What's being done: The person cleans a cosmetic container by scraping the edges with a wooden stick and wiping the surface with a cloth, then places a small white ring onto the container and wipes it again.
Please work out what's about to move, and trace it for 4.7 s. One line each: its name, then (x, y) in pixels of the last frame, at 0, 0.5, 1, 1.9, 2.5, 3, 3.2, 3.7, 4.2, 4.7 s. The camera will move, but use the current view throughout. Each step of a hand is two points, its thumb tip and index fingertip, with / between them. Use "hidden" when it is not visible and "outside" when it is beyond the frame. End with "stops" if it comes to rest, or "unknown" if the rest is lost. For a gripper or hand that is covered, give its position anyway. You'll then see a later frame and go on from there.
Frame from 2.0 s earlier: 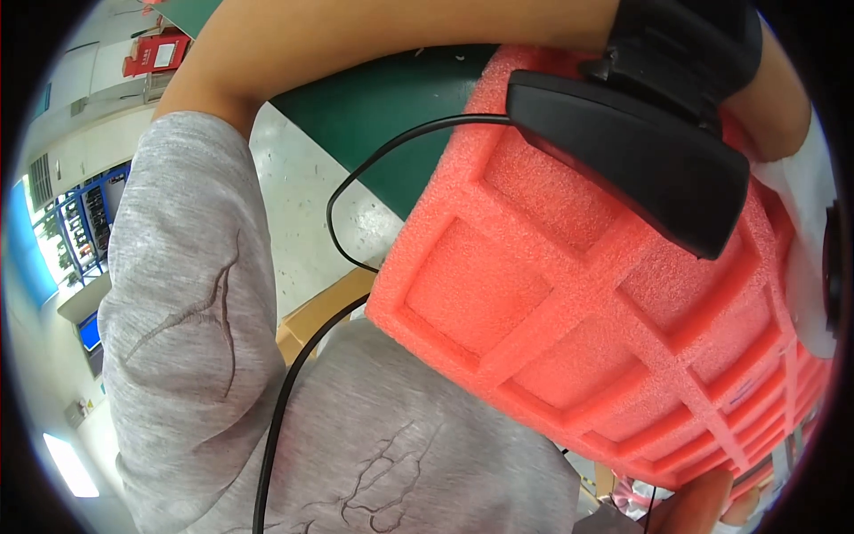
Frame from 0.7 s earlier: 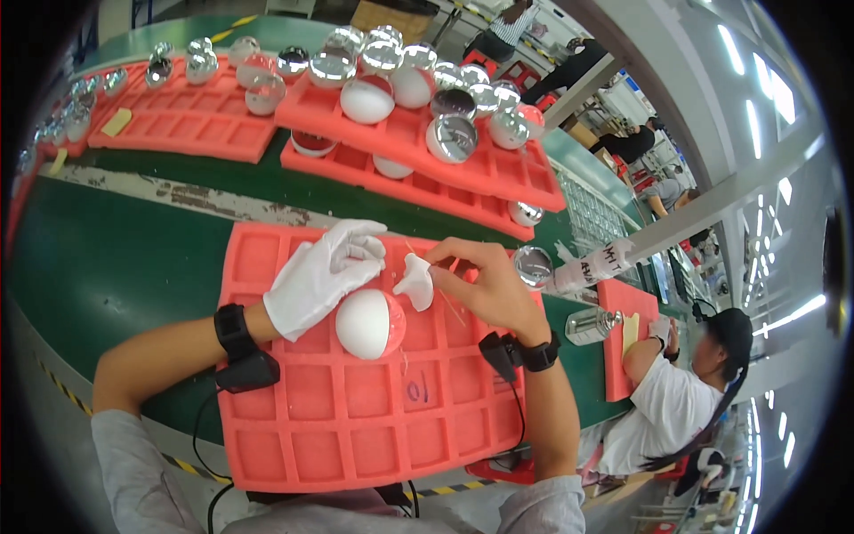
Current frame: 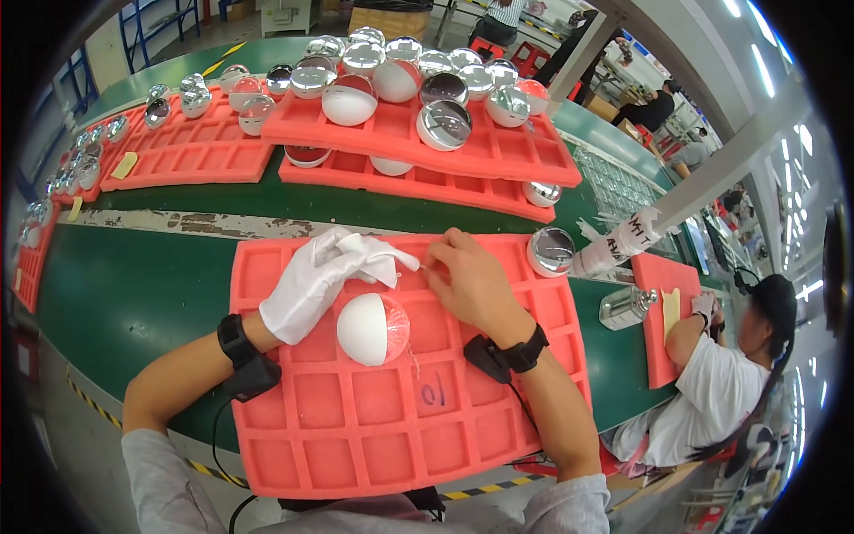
small white wiping cloth: (380, 259) (387, 264) (394, 281) (407, 286) (658, 299) (650, 303) (652, 304) (662, 292) (661, 288) (437, 290)
left hand: (360, 254)/(370, 250) (368, 285)/(374, 276) (368, 308)/(378, 297) (370, 316)/(381, 303) (378, 362)/(393, 324) (371, 364)/(394, 325) (370, 367)/(394, 326) (376, 368)/(398, 325) (378, 381)/(395, 323) (381, 378)/(389, 319)
right hand: (427, 263)/(432, 253) (415, 278)/(419, 263) (415, 286)/(413, 270) (413, 280)/(393, 269) (662, 302)/(662, 307) (651, 304)/(654, 309) (652, 307)/(652, 309) (653, 302)/(657, 305) (655, 302)/(659, 305) (464, 310)/(452, 296)

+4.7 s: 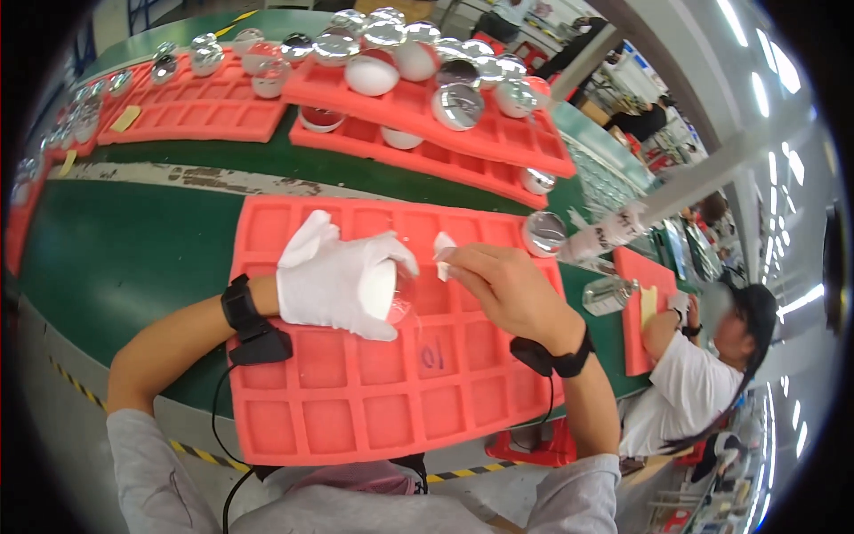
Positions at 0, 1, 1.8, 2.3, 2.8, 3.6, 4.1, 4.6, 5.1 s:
white and clear spherical container: (383, 290) (392, 315) (388, 317) (382, 307) (387, 312) (402, 300) (395, 308) (391, 306) (386, 305)
small white wiping cloth: (444, 255) (417, 326) (411, 327) (407, 328) (411, 328) (413, 346) (410, 349) (411, 345) (407, 340)
left hand: (387, 336)/(396, 280) (388, 343)/(405, 297) (382, 346)/(405, 300) (381, 342)/(408, 288) (380, 332)/(405, 292) (396, 352)/(418, 292) (407, 348)/(414, 291) (414, 340)/(410, 294) (402, 333)/(413, 288)
right hand: (469, 275)/(458, 261) (418, 316)/(428, 319) (412, 319)/(425, 326) (410, 320)/(421, 328) (423, 330)/(420, 326) (425, 342)/(418, 341) (421, 343)/(411, 343) (417, 336)/(413, 343) (416, 332)/(409, 337)

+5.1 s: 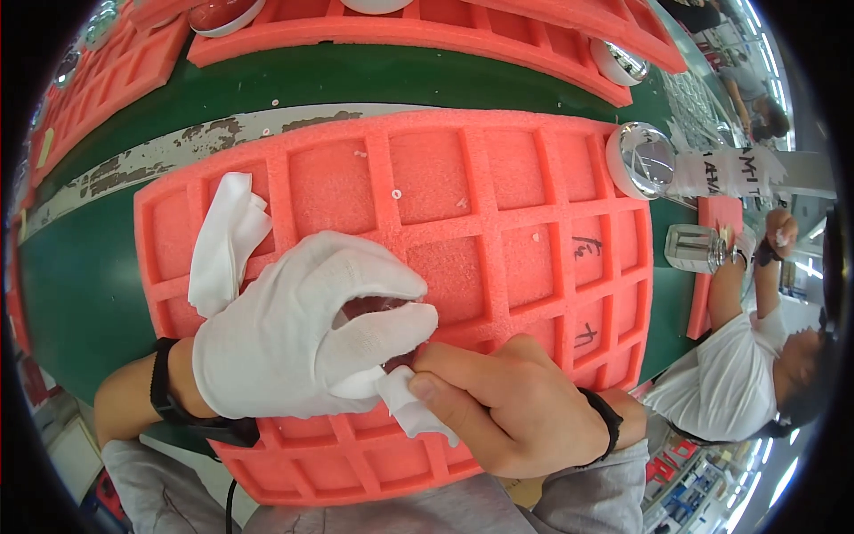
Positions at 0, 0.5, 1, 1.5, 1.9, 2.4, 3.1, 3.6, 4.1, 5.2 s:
white and clear spherical container: (371, 347) (368, 348) (369, 349) (370, 346) (374, 350) (362, 329) (378, 313) (369, 331) (375, 338) (365, 321)
small white wiping cloth: (412, 405) (410, 405) (407, 408) (414, 403) (417, 407) (542, 271) (396, 308) (388, 349) (386, 334) (538, 210)
thin wooden stick: hidden hidden hidden hidden hidden hidden (537, 222) (530, 243) (548, 255) hidden
left hand: (408, 374)/(417, 318) (406, 387)/(411, 322) (395, 375)/(423, 323) (404, 380)/(421, 324) (400, 367)/(420, 328) (366, 376)/(394, 310) (360, 348)/(387, 280) (374, 364)/(418, 252) (382, 362)/(432, 267) (375, 382)/(412, 258)
right hand: (426, 394)/(416, 393) (420, 391)/(409, 388) (421, 396)/(412, 395) (423, 393)/(417, 394) (425, 387)/(415, 388) (582, 280)/(560, 196) (450, 247)/(408, 284) (417, 312)/(399, 317) (402, 346)/(398, 337) (552, 253)/(534, 236)

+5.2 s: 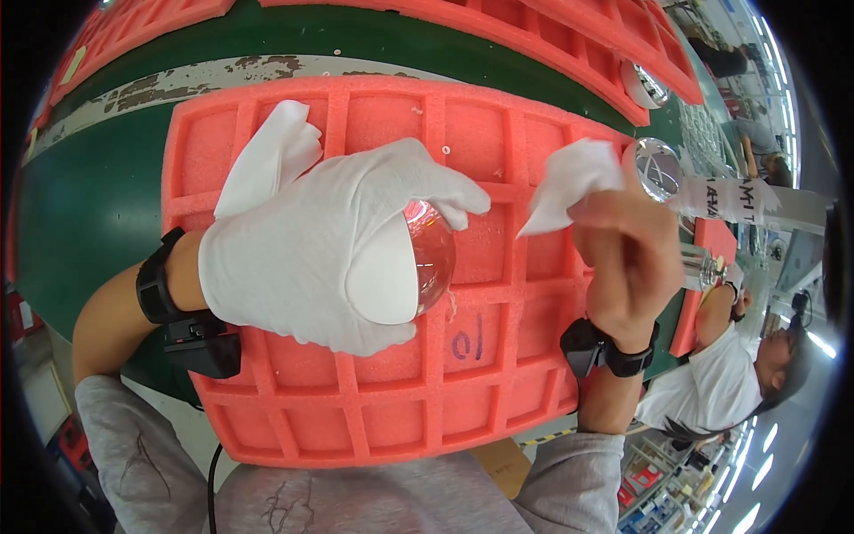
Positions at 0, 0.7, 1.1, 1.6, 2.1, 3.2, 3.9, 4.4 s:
white and clear spherical container: (399, 263) (401, 280) (391, 263) (391, 263) (391, 263) (391, 263) (391, 263) (415, 253)
small white wiping cloth: (574, 184) (463, 297) (441, 245) (462, 265) (488, 272) (507, 272) (483, 315) (506, 259)
thin wooden stick: hidden hidden (494, 241) (531, 278) hidden hidden hidden hidden
left hand: (394, 331)/(454, 211) (423, 335)/(446, 249) (418, 230)/(413, 218) (430, 270)/(443, 266) (412, 298)/(439, 291) (426, 276)/(425, 267) (442, 255)/(439, 248) (436, 297)/(437, 244)
right hand: (579, 225)/(571, 203) (499, 287)/(488, 273) (508, 255)/(477, 210) (492, 277)/(466, 192) (501, 280)/(484, 265) (465, 320)/(484, 179) (484, 331)/(458, 259) (495, 298)/(478, 290)

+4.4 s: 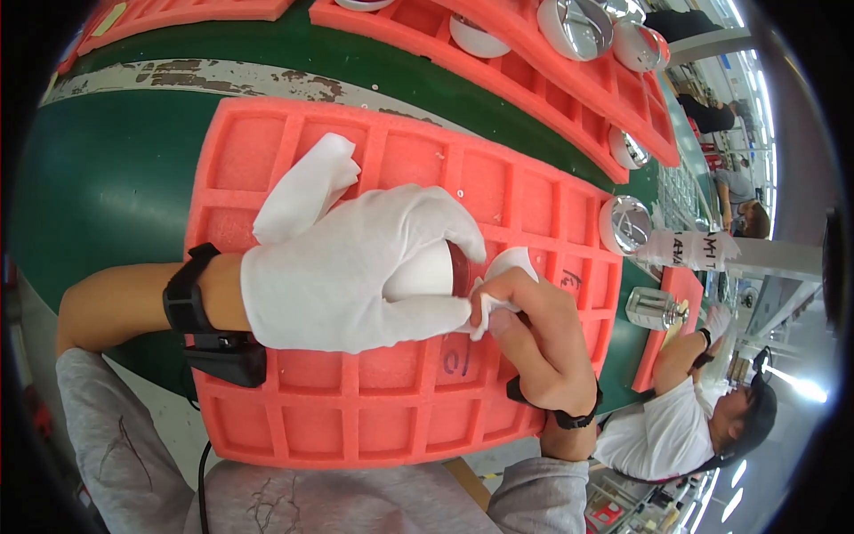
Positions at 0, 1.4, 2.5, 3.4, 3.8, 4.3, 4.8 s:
white and clear spherical container: (427, 274) (409, 300) (413, 293) (418, 287) stops
small white wiping cloth: (499, 286) (452, 351) (461, 352) stops
left hand: (442, 311)/(447, 268) (395, 339)/(445, 284) (387, 324)/(437, 273) (395, 321)/(434, 270) stops
right hand: (487, 316)/(474, 309) (439, 328)/(442, 329) (448, 310)/(444, 333) (450, 307)/(453, 335) (448, 314)/(449, 338) (447, 314)/(451, 339) (446, 317)/(453, 332)

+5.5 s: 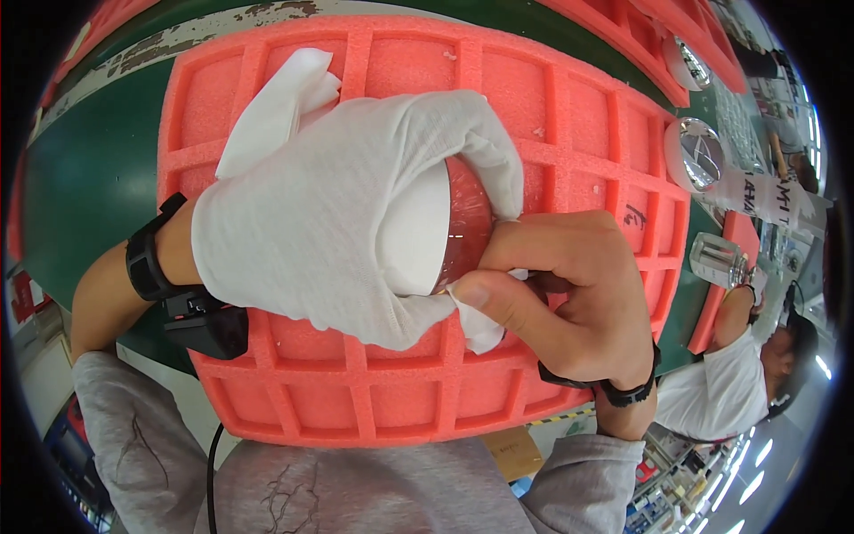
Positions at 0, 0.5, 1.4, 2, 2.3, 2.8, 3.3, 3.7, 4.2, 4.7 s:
small white wiping cloth: (480, 320) (475, 314) (509, 229) (495, 205) (492, 221) (490, 242) (498, 279) (494, 279) (481, 290) (492, 291)
left hand: (417, 277)/(462, 208) (409, 279)/(450, 210) (398, 297)/(446, 196) (410, 310)/(471, 186) (426, 314)/(502, 193) (413, 311)/(468, 200) (411, 309)/(477, 185) (405, 301)/(484, 180) (427, 285)/(487, 172) (418, 279)/(473, 201)
right hand: (473, 280)/(486, 291) (475, 278)/(489, 285) (528, 238)/(520, 222) (494, 244)/(507, 207) (490, 266)/(510, 232) (486, 293)/(512, 257) (473, 309)/(494, 287) (482, 303)/(503, 281) (468, 277)/(495, 274) (491, 263)/(511, 273)

